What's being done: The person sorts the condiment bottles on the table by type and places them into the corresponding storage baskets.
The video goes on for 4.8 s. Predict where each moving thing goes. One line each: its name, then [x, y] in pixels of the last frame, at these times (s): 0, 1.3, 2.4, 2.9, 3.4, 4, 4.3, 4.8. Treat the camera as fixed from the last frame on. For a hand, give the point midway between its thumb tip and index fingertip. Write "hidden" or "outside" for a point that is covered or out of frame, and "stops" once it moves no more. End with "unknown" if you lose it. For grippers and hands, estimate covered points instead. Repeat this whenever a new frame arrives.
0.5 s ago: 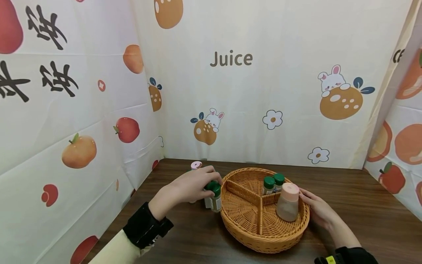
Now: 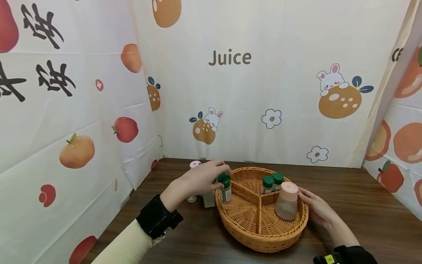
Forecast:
green-capped spice bottle: [226, 191] [245, 178] [258, 182] stops
left hand: [228, 183] [247, 171] [259, 177] [260, 181] [260, 181] [260, 178] [249, 177] [226, 176]

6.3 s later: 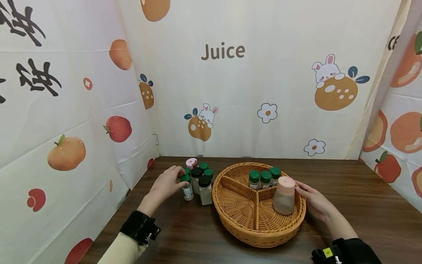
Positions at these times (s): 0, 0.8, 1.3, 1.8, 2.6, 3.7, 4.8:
green-capped spice bottle: [187, 188] [186, 190] [186, 188] [189, 184] [193, 174] [203, 162] [230, 164]
left hand: [186, 181] [185, 183] [185, 180] [186, 175] [192, 167] [202, 153] [231, 157]

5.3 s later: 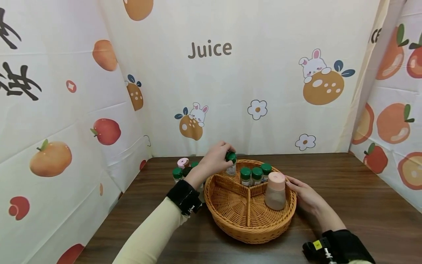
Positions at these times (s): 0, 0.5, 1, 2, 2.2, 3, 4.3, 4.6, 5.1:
green-capped spice bottle: [231, 164] [235, 170] stops
green-capped spice bottle: [178, 175] [178, 175] [178, 175] [178, 175] [178, 175] [178, 175] [178, 182] [178, 182] [176, 185]
left hand: [234, 158] [238, 164] [238, 170] [230, 170] [222, 165] [183, 163] [177, 176] stops

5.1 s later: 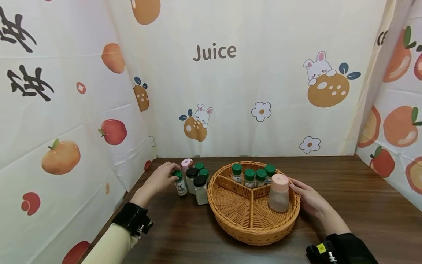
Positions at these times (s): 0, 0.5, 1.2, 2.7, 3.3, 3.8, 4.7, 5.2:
green-capped spice bottle: [180, 183] [177, 173] [181, 160] [223, 160] [229, 167] stops
left hand: [179, 176] [176, 164] [181, 151] [222, 152] [230, 160] [232, 165] [227, 167] [209, 165]

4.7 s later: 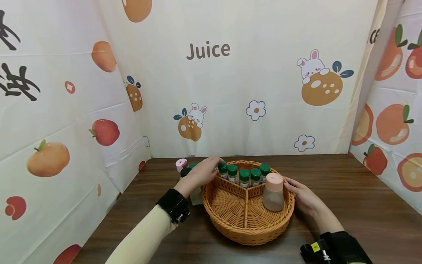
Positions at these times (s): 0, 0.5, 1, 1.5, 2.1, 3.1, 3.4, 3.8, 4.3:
black-capped square jar: [196, 197] [196, 197] [196, 197] [195, 191] [194, 191] [194, 182] [199, 179] [214, 180] [229, 187]
left hand: [221, 167] [203, 165] [195, 177] [195, 184] [193, 185] [193, 175] [198, 172] [214, 174] [228, 182]

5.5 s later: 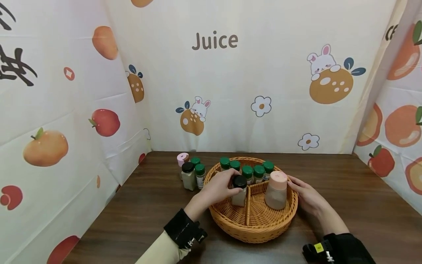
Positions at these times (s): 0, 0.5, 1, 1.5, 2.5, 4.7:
black-capped square jar: [189, 177] [189, 177] [189, 177] [189, 177] [184, 176] [186, 166]
left hand: [242, 184] [238, 182] [215, 161] [190, 150] [192, 165] [196, 156]

